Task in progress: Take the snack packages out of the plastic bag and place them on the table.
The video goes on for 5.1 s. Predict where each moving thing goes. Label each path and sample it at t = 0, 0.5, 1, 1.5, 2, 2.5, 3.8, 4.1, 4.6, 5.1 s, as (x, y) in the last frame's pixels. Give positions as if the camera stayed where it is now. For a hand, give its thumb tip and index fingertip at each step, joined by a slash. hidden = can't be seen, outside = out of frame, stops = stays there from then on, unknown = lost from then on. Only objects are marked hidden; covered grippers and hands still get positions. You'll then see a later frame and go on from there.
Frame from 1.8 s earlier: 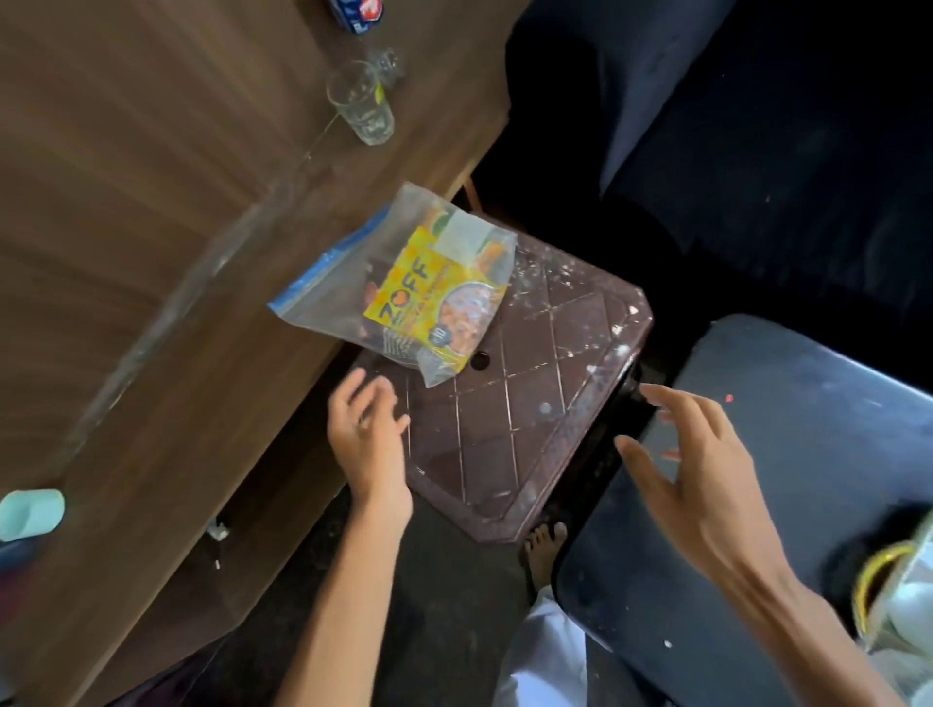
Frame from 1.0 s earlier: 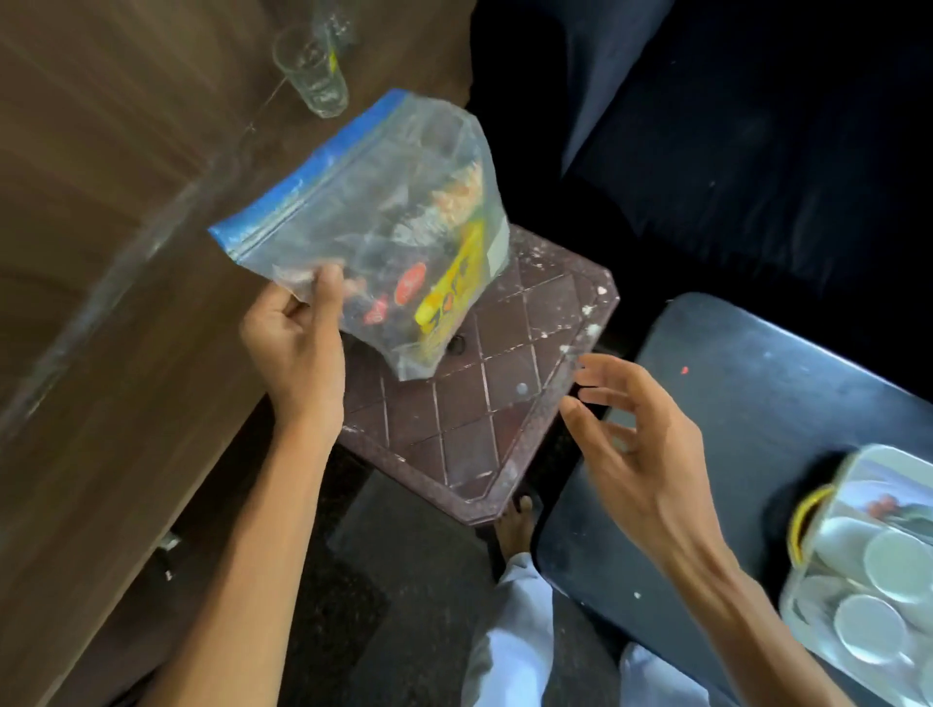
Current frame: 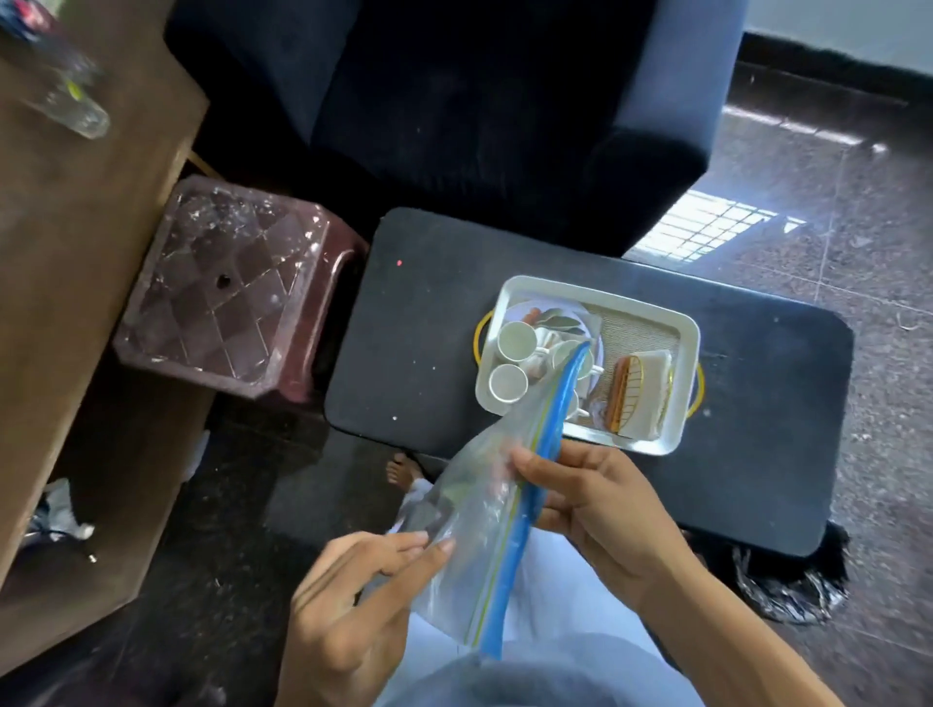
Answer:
clear zip bag with blue seal: (499, 503) (640, 510) (830, 573) outside outside outside outside outside outside (869, 654)
yellow Zoff soya chunks packet: hidden hidden hidden hidden outside outside hidden hidden hidden (841, 607)
left hand: (402, 554)/(444, 545) (616, 548)/(617, 503) (804, 525)/(796, 545) (911, 531)/outside (896, 503)/outside (917, 459)/(932, 481) outside (887, 546)/outside (857, 570)/(860, 540) (750, 550)/(762, 533)
right hand: (509, 458)/(497, 463) (609, 541)/(606, 531) (799, 588)/(828, 601) outside outside outside (924, 603)/(899, 580) (844, 582)/(826, 581) outside/(930, 603) outside

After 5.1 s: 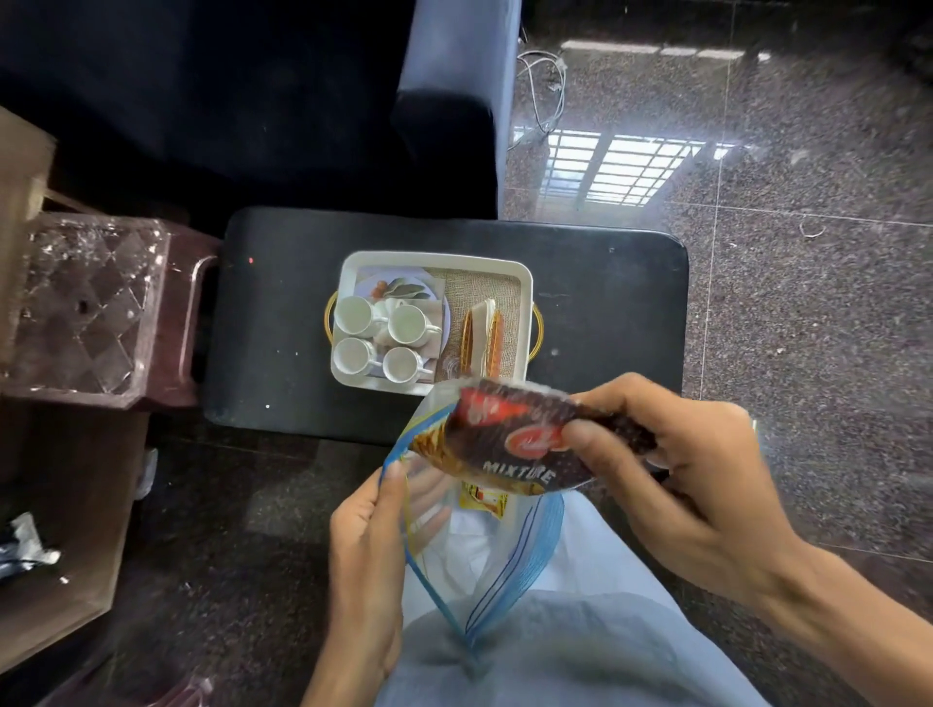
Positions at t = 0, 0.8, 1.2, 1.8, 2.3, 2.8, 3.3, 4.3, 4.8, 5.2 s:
clear zip bag with blue seal: (474, 532) (485, 502) (494, 499) (528, 471) (504, 471) (449, 471) (471, 486) (505, 514) (532, 482) (522, 493)
yellow Zoff soya chunks packet: (484, 499) (499, 483) (506, 475) (504, 476) (503, 478) (448, 424) (482, 449) (511, 477) (530, 458) (523, 489)
maroon mixture snack packet: (522, 437) (607, 338) stops
green snack packet: hidden (488, 446) (494, 434) hidden hidden (461, 496) (604, 361) (595, 385) stops
left hand: (396, 461)/(429, 446) (426, 467)/(454, 463) (434, 450)/(465, 448) (478, 440)/(511, 434) (439, 441)/(474, 433) (401, 446)/(434, 430) (410, 454)/(441, 445) (450, 481)/(475, 470) (482, 478)/(512, 472) (458, 470)/(491, 461)
right hand: (570, 431)/(563, 427) (627, 347)/(624, 344) (648, 350)/(657, 344) (517, 459)/(480, 412) (491, 447)/(490, 440) (490, 455)/(444, 446) (629, 336)/(623, 336) (625, 352)/(637, 349) (517, 500)/(496, 492) (556, 485)/(545, 477)

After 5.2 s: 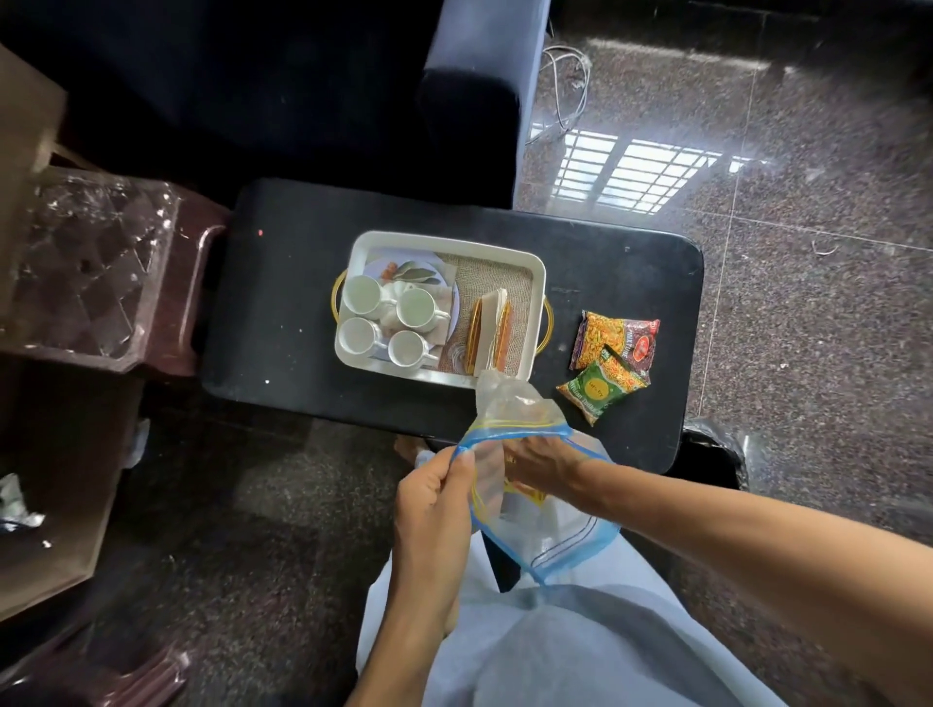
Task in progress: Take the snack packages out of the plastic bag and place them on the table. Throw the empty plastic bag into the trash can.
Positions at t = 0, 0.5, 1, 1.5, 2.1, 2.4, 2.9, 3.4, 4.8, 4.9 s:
clear zip bag with blue seal: (531, 481) (511, 471) (489, 465) (519, 470) (536, 451) (537, 450) (534, 441) (539, 433) (760, 535) (758, 525)
yellow Zoff soya chunks packet: (525, 481) (489, 487) (483, 494) (621, 226) (628, 283) (627, 303) (620, 307) stops
left hand: (466, 453)/(501, 446) (436, 436)/(468, 423) (445, 435)/(476, 423) (474, 430)/(502, 429) (495, 428)/(516, 422) (497, 426)/(516, 426) (500, 412)/(517, 406) (430, 357)/(465, 361) (746, 533)/(764, 537) (748, 515)/(746, 513)
right hand: (559, 479)/(548, 470) (493, 456)/(505, 459) (520, 433)/(495, 433) (698, 227)/(683, 179) (646, 289)/(642, 292) (642, 316)/(643, 311) (622, 358)/(638, 310) (604, 399)/(606, 417) (750, 557)/(768, 492) (749, 538)/(764, 498)

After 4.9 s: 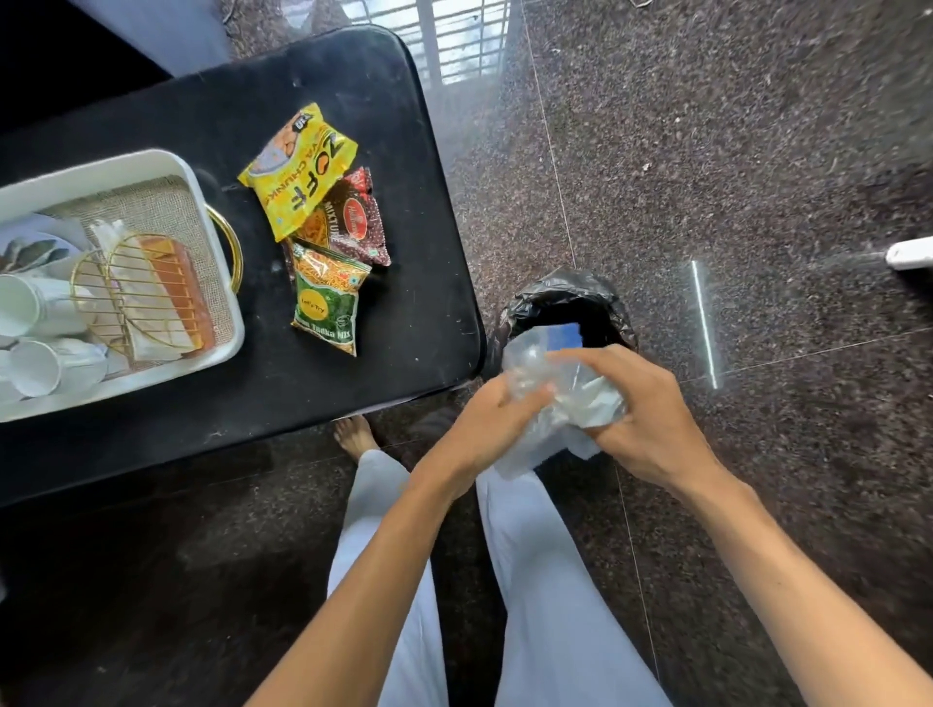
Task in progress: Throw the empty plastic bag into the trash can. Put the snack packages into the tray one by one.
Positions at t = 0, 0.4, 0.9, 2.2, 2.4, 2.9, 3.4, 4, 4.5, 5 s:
clear zip bag with blue seal: (557, 398) (564, 385) (580, 376) (547, 357) (548, 354) (528, 381) stops
yellow Zoff soya chunks packet: (297, 171) (297, 171) (297, 171) (297, 171) (297, 171) (297, 171) (293, 169) (128, 117) outside outside
left hand: (551, 387)/(559, 382) (561, 343)/(553, 338) (599, 375)/(545, 324) (493, 390)/(497, 378) (495, 393)/(501, 380) (347, 428)/(355, 412) (74, 511)/(70, 487) outside outside outside
right hand: (557, 419)/(553, 358) (573, 400)/(553, 373) (585, 388)/(582, 344) (526, 370)/(550, 365) (528, 368)/(556, 353) (426, 267)/(425, 265) (282, 191)/(299, 229) (50, 61)/(50, 48) outside outside

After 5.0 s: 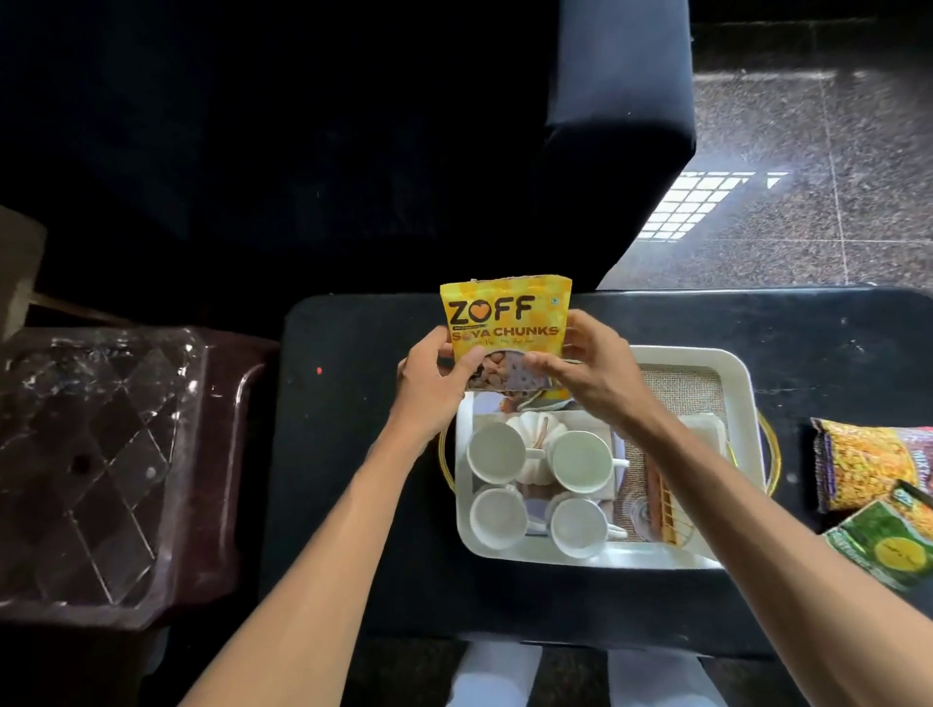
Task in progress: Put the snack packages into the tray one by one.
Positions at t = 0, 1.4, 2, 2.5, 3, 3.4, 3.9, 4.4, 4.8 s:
maroon mixture snack packet: (875, 464) (875, 464) (875, 456) (890, 374) (661, 322) (616, 349) stops
green snack packet: (889, 539) (889, 539) (889, 539) (889, 539) (889, 539) (889, 539) (889, 539) (881, 526) (863, 529)
left hand: (478, 345)/(477, 343) (924, 423)/(925, 407) (902, 440)/(870, 417) (863, 361)/(849, 352) (646, 327)/(642, 326) (596, 347)/(587, 350) (589, 359)/(573, 343) (851, 419)/(851, 407) (894, 506)/(863, 479)
right hand: (524, 358)/(537, 326) outside outside outside (710, 336)/(716, 303) (646, 356)/(654, 331) (672, 357)/(683, 335) outside (919, 537)/outside

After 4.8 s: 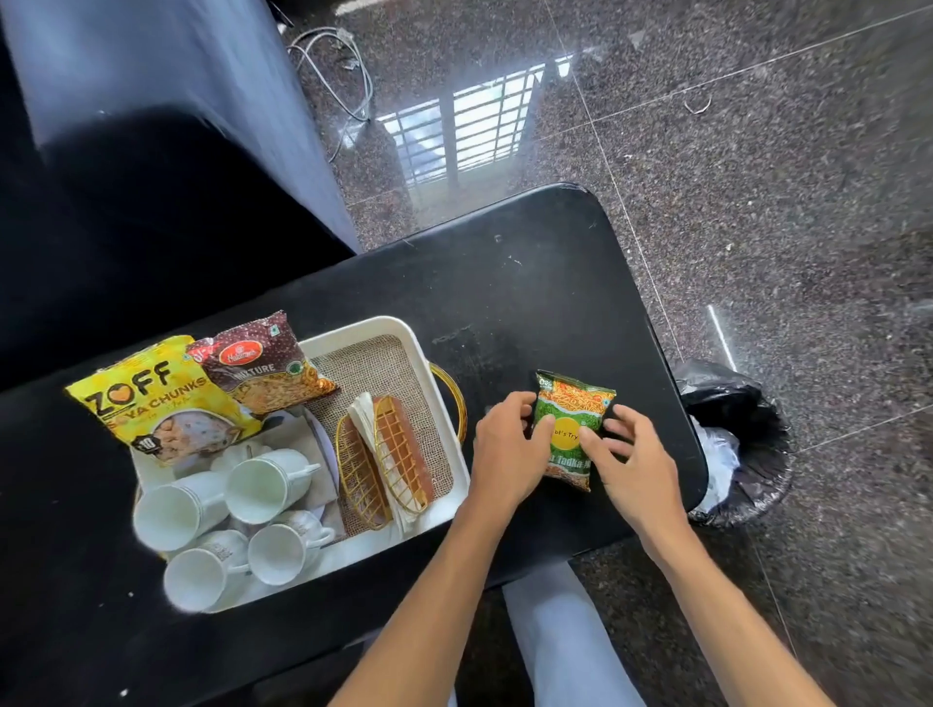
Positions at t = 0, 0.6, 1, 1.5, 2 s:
green snack packet: (569, 429) (511, 350) (347, 329) (353, 338) (344, 336)
left hand: (549, 413)/(536, 392) (474, 351)/(468, 328) (315, 340)/(303, 322) (327, 353)/(310, 330) (323, 368)/(291, 337)
right hand: (582, 430)/(611, 405) (513, 361)/(533, 319) (347, 332)/(363, 283) (353, 338)/(366, 301) (365, 334)/(378, 293)

